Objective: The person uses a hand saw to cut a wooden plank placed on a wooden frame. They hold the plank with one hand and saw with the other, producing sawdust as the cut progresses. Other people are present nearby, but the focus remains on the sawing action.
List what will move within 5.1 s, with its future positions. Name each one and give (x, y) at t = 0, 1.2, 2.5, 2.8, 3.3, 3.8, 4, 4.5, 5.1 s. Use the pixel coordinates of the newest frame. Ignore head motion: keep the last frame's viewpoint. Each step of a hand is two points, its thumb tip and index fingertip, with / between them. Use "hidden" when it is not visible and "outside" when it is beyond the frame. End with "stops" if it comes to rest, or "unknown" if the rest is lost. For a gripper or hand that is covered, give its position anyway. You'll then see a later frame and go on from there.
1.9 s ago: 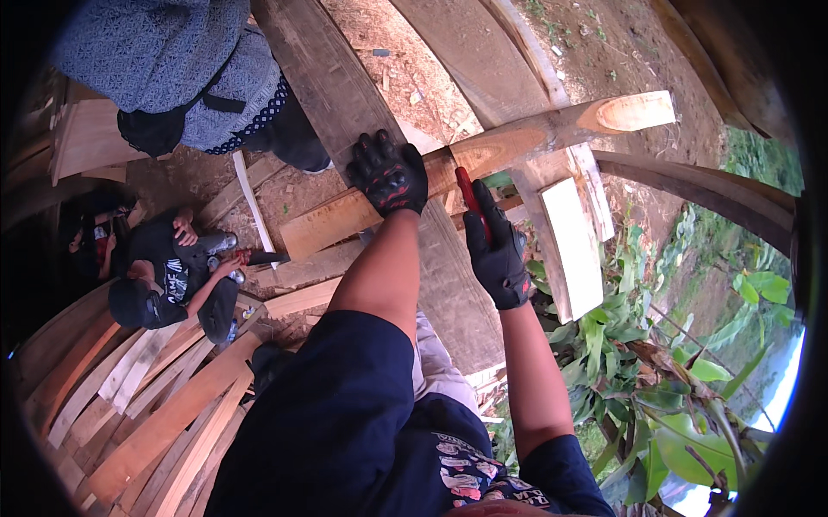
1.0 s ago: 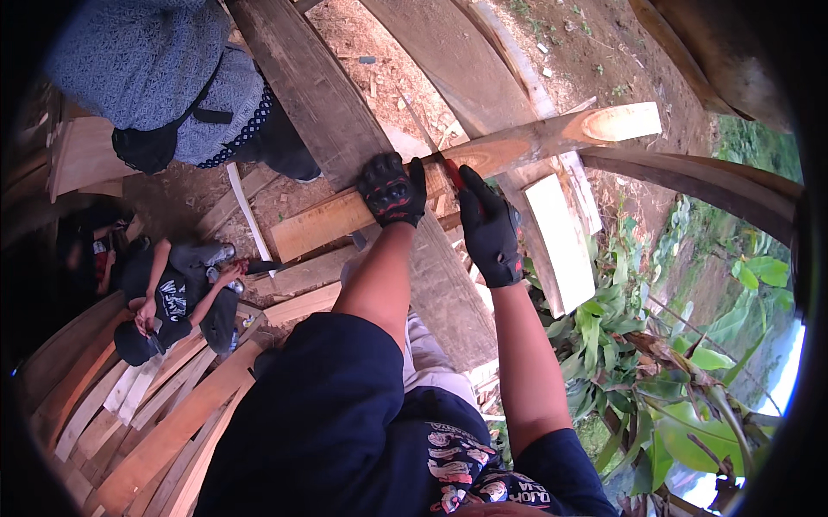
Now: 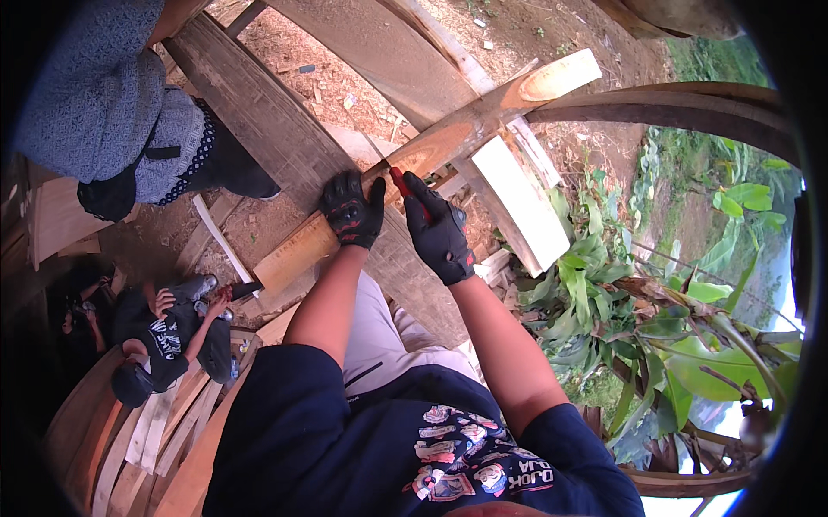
red-handled hand saw: (391, 168) (396, 176) (393, 174) (375, 150) (378, 152) (456, 247) (454, 244) (419, 210) (400, 179)
long light-brown wooden plank: (411, 156) (409, 170) (407, 178) (401, 177) (408, 171) stops
left hand: (381, 180)/(357, 175) (351, 169)/(344, 178) (354, 166)/(349, 172) (360, 168)/(354, 174) stops
right hand: (411, 203)/(409, 177) (419, 212)/(416, 186) (421, 198)/(415, 178) (395, 169)/(392, 153) (399, 191)/(400, 168) (492, 314)/(495, 273) (491, 314)/(495, 272) (454, 254)/(451, 222) (427, 220)/(424, 195)

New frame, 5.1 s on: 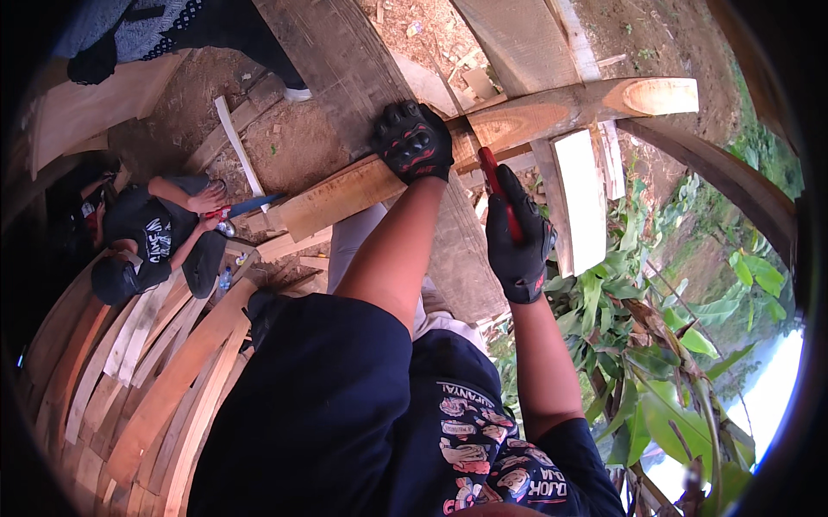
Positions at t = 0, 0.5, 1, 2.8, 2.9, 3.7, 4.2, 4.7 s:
red-handled hand saw: (479, 145) (479, 129) (475, 166) (491, 195) (477, 184) (484, 151) (489, 175) (517, 250)
right hand: (496, 202)/(501, 173) (494, 164)/(501, 139) (484, 226)/(493, 194) (506, 262)/(513, 226) (489, 250)/(496, 213) (506, 205)/(514, 176) (498, 237)/(512, 205) (533, 323)/(547, 284)

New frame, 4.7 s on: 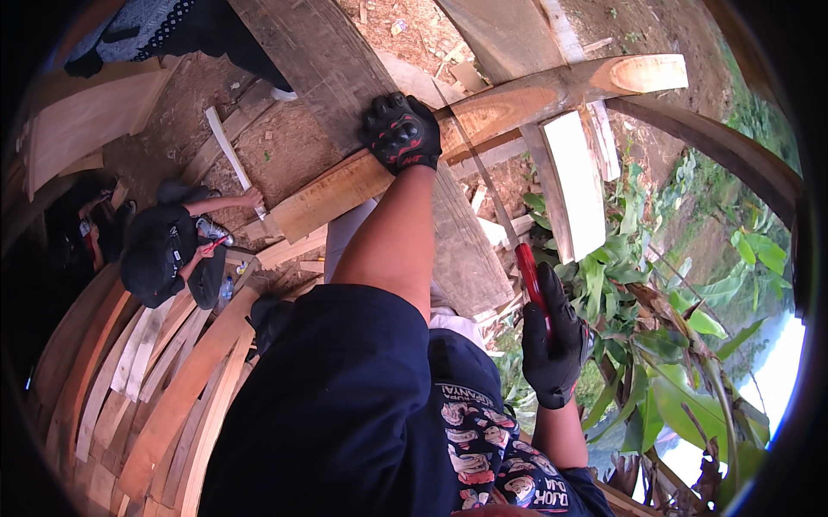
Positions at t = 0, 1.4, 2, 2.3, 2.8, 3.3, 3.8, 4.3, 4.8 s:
red-handled hand saw: (512, 237) (469, 155) (516, 246) (519, 217) (518, 184) (460, 124) (456, 111) (465, 145) (498, 195)
right hand: (533, 310)/(545, 270) (483, 208)/(492, 177) (526, 322)/(542, 284) (534, 286)/(547, 244) (536, 243)/(546, 204) (478, 170)/(475, 131) (474, 153)/(477, 127) (480, 198)/(490, 168) (515, 237)/(517, 211)

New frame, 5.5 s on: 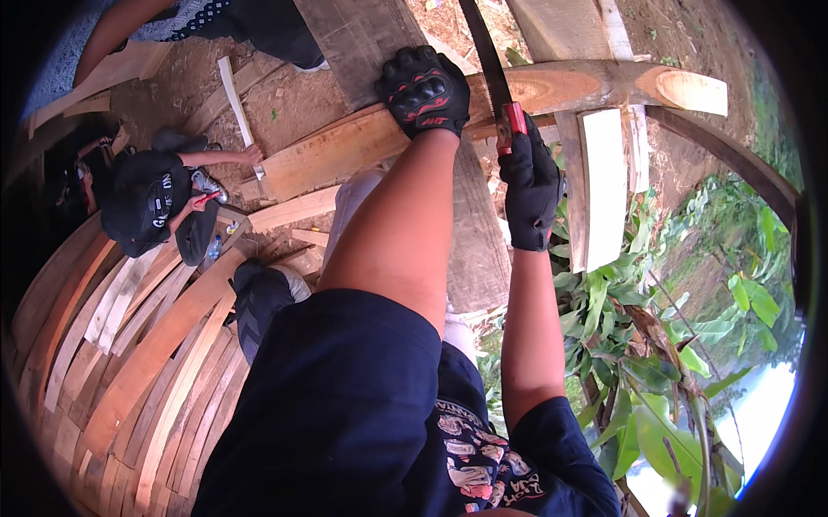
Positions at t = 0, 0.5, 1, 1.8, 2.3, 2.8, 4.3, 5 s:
red-handled hand saw: (501, 97) (506, 132) (519, 260) (496, 91) (505, 151) (528, 285) (525, 300) (538, 351)
long light-brown wooden plank: (486, 98) (486, 96) (484, 96) (490, 95) (489, 96) (487, 92) (487, 92) (535, 70)
left hand: (439, 60)/(424, 59) (438, 60)/(423, 59) (437, 61)/(418, 61) (440, 61)/(423, 61) (438, 61)/(418, 60) (436, 57)/(417, 60) (436, 60)/(416, 61) (386, 137)/(355, 89)
right hand: (518, 138)/(517, 121) (516, 178)/(516, 160) (528, 295)/(531, 273) (513, 129)/(514, 114) (519, 192)/(518, 176) (530, 334)/(533, 312) (527, 349)/(530, 331) (523, 390)/(536, 372)

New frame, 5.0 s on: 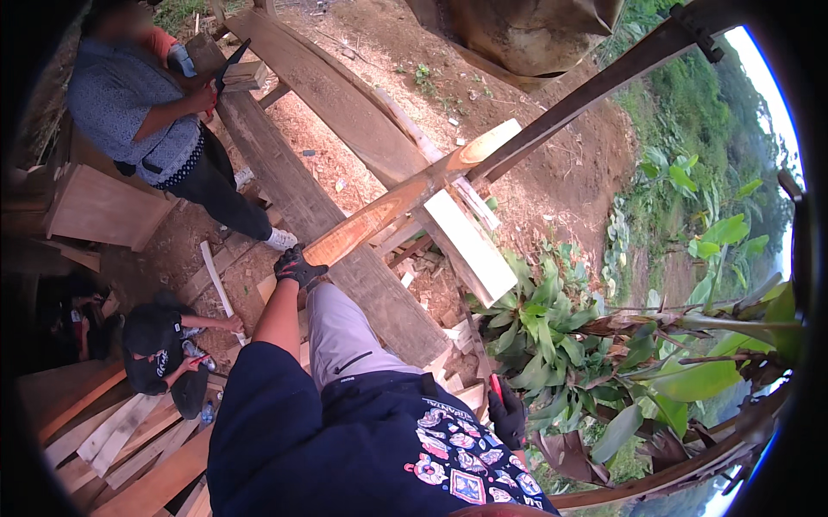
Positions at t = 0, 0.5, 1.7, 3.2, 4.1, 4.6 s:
red-handled hand saw: (484, 362) (485, 349) (484, 348) (381, 222) (381, 229) (390, 244)
long light-brown wooden plank: (399, 199) (388, 215) (381, 214) (376, 233) stops
left hand: (326, 270)/(302, 246) (317, 283)/(308, 269) (429, 271)/(410, 249) (336, 212)/(316, 203) stops
right hand: (491, 395)/(497, 382) (492, 379)/(498, 363) (495, 384)/(501, 369) (395, 235)/(392, 233) (393, 242)/(394, 239) (402, 256)/(404, 254)

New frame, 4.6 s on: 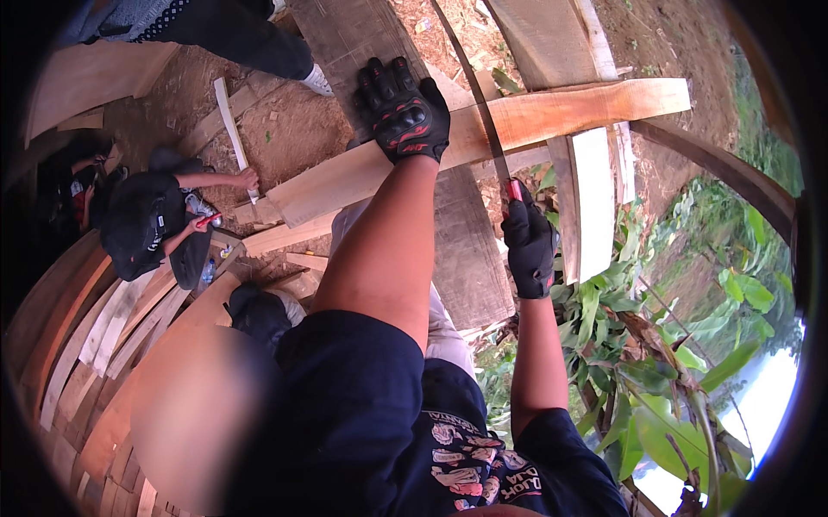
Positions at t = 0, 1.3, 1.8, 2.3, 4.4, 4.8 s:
red-handled hand saw: (502, 169) (510, 151) (499, 143) (498, 151) (498, 119) (495, 130)
right hand: (515, 203)/(513, 190) (525, 188)/(522, 175) (512, 175)/(511, 162) (510, 183)/(511, 172) (510, 144)/(510, 139) (509, 156)/(507, 154)

